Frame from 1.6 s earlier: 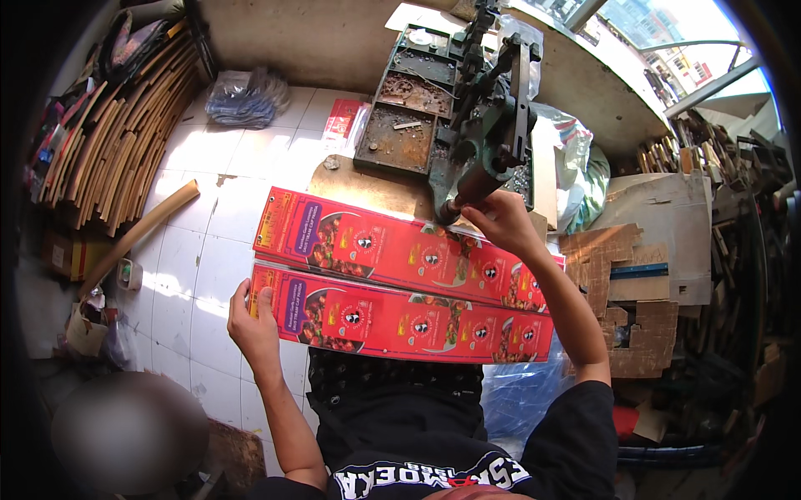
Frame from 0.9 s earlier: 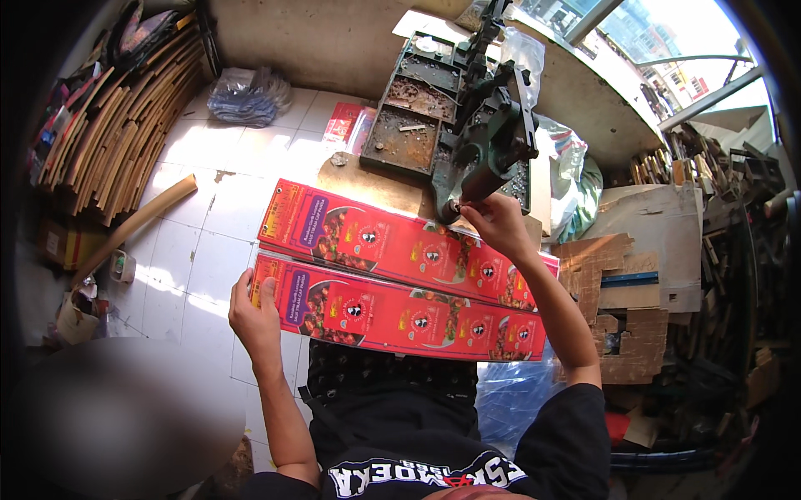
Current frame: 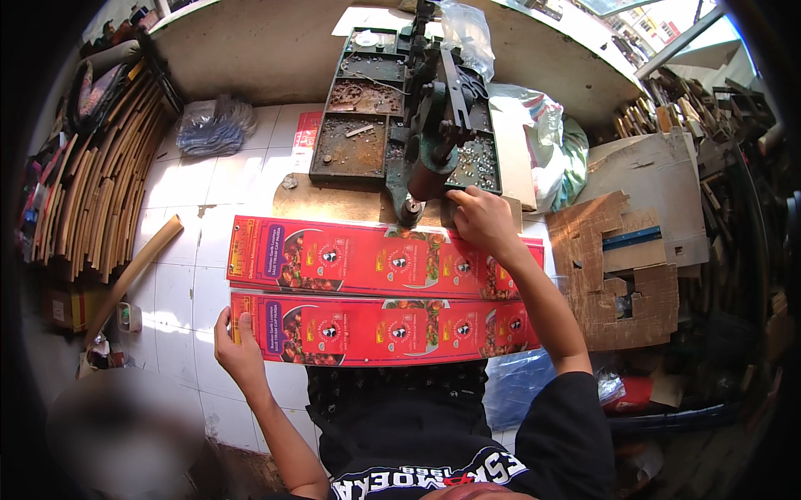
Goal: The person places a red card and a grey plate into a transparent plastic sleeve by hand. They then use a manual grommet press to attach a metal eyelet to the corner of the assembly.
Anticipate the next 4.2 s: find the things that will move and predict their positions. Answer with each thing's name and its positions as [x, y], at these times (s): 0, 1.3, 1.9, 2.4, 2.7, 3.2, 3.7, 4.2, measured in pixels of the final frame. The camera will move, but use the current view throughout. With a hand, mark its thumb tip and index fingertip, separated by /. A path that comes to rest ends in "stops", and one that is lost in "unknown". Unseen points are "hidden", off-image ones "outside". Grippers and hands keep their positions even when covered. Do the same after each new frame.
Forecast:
red printed card with grey back in clear sleeve: [386, 331] [383, 332] [384, 331] [383, 333] [388, 333] [406, 346] [424, 379] [430, 356]
small metal eyelet: hidden [442, 204] [413, 203] stops
left hand: [241, 314]/[227, 310] [241, 315]/[228, 311] [243, 314]/[228, 310] [242, 318]/[227, 315] [241, 318]/[225, 314] [240, 336]/[227, 324] [197, 424]/[200, 332] [289, 317]/[275, 287]
right hand: [460, 209]/[451, 196] [446, 208]/[443, 201] [419, 206]/[417, 198] [542, 299]/[560, 286] [531, 317]/[538, 306] [559, 325]/[558, 317] [623, 360]/[623, 338] [556, 372]/[547, 356]

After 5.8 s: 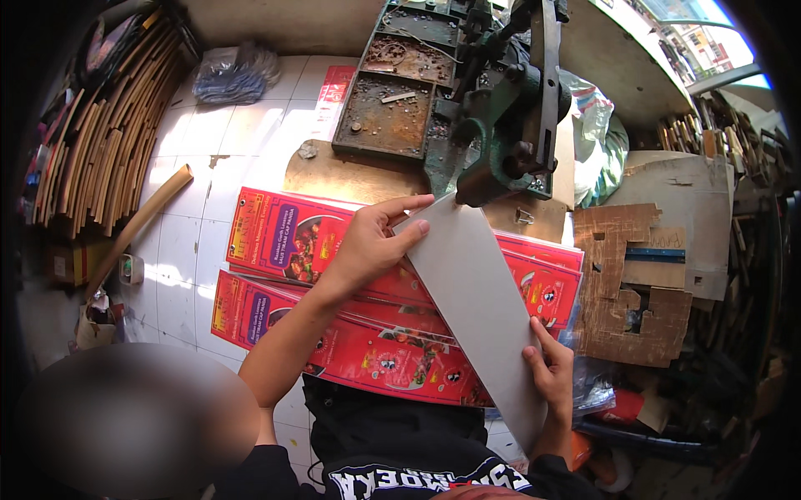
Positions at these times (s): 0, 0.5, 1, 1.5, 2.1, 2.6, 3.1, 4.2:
red printed card with grey back in clear sleeve: [484, 306] [484, 307] [481, 310] [485, 307] [484, 310] [465, 341] [462, 347] [464, 348]
small metal eyelet: hidden hidden hidden hidden hidden [443, 243] [442, 246] [459, 244]
left hand: [426, 227]/[430, 200] [428, 228]/[432, 200] [428, 226]/[432, 200] [430, 224]/[433, 197] [428, 223]/[431, 198] [423, 260]/[426, 265] [416, 264]/[425, 267] [423, 261]/[429, 264]
right hand: [526, 349]/[536, 318] [525, 350]/[536, 319] [525, 349]/[535, 318] [527, 347]/[534, 317] [526, 347]/[535, 317] [507, 392]/[502, 383] [510, 212]/[509, 204] [462, 196]/[464, 184]

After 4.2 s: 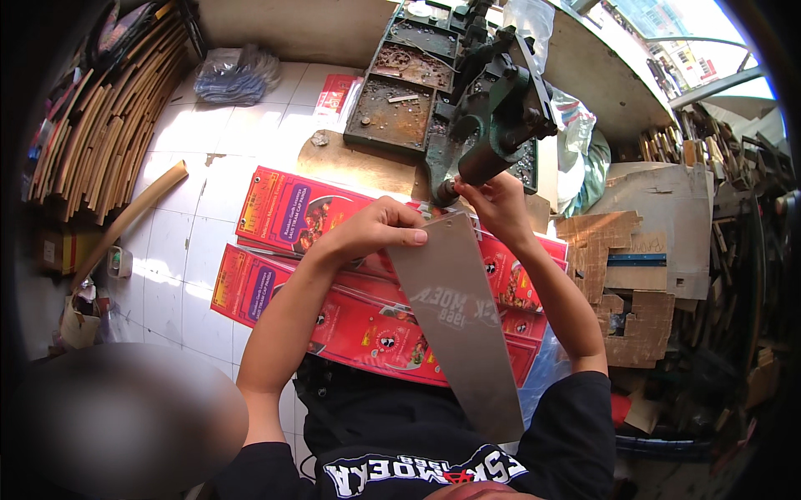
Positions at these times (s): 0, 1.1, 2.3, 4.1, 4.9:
red printed card with grey back in clear sleeve: [461, 322] [485, 312] [488, 295] stops
small metal eyelet: [456, 222] [487, 195] hidden hidden hidden
left hand: [423, 238]/[427, 245] [433, 214]/[439, 205] [439, 204]/[440, 181] stops
right hand: [456, 186]/[458, 176] [504, 315]/[521, 276] [509, 294]/[521, 257] stops

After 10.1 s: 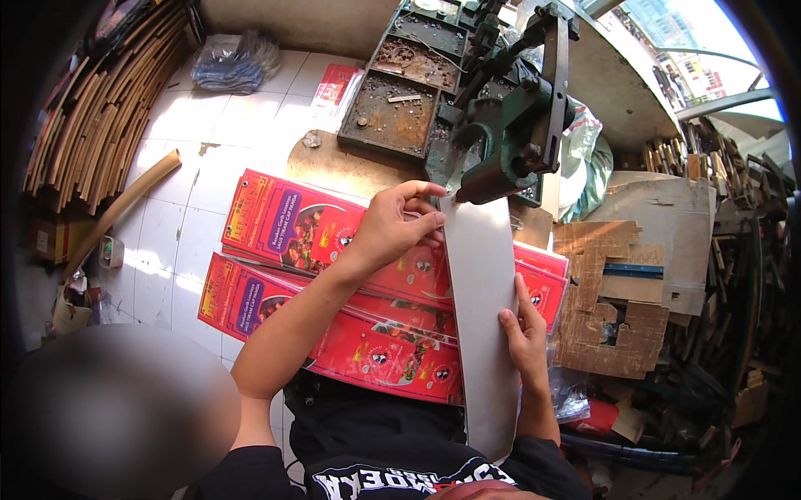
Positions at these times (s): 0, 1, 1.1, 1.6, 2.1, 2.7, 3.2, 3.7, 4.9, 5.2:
red printed card with grey back in clear sleeve: [484, 317] [484, 317] [484, 317] [486, 320] [495, 331] [501, 357] [445, 420] [472, 402] [474, 360] [457, 349]
small metal eyelet: hidden hidden hidden hidden [512, 221] [544, 246] hidden hidden hidden hidden
small metal eyelet: hidden hidden hidden [456, 202] [461, 221] [470, 255] hidden hidden hidden hidden
left hand: [443, 217]/[443, 193] [443, 217]/[443, 193] [443, 218]/[443, 194] [443, 222]/[445, 197] [456, 240]/[452, 241] [462, 291]/[469, 255] [428, 279]/[441, 298] [384, 303]/[455, 296] [392, 289]/[401, 269] [366, 277]/[372, 257]
right hand: [504, 310]/[521, 274] [502, 311]/[517, 276] [503, 311]/[518, 277] [507, 315]/[525, 280] [512, 345]/[534, 310] [514, 364]/[546, 330] [474, 440]/[466, 397] [491, 402]/[518, 374] [493, 371]/[520, 338] [482, 365]/[507, 328]

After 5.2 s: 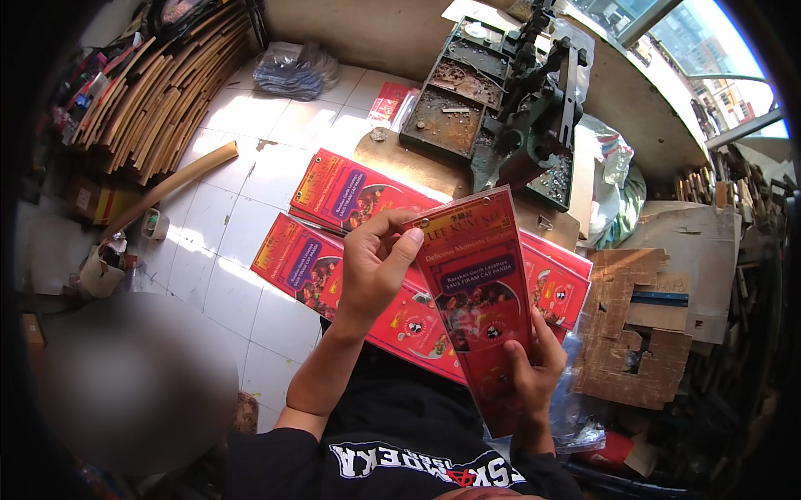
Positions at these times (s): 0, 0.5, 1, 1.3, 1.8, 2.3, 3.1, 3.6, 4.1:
red printed card with grey back in clear sleeve: [486, 315] [485, 320] [500, 345] [498, 339] [495, 352] [487, 350] [502, 336] [515, 330] [514, 326]
left hand: [416, 231]/[422, 219] [403, 240]/[404, 245] [386, 304]/[382, 310] [387, 295]/[386, 297] [393, 296]/[394, 295] [384, 290]/[380, 294] [435, 277]/[437, 270] [467, 270]/[473, 261] [468, 268]/[471, 260]
right hand: [507, 345]/[532, 310] [510, 339]/[526, 305] [517, 340]/[521, 312] [511, 338]/[516, 311] [506, 354]/[509, 330] [496, 351]/[497, 327] [527, 346]/[538, 320] [550, 349]/[568, 324] [556, 346]/[574, 321]

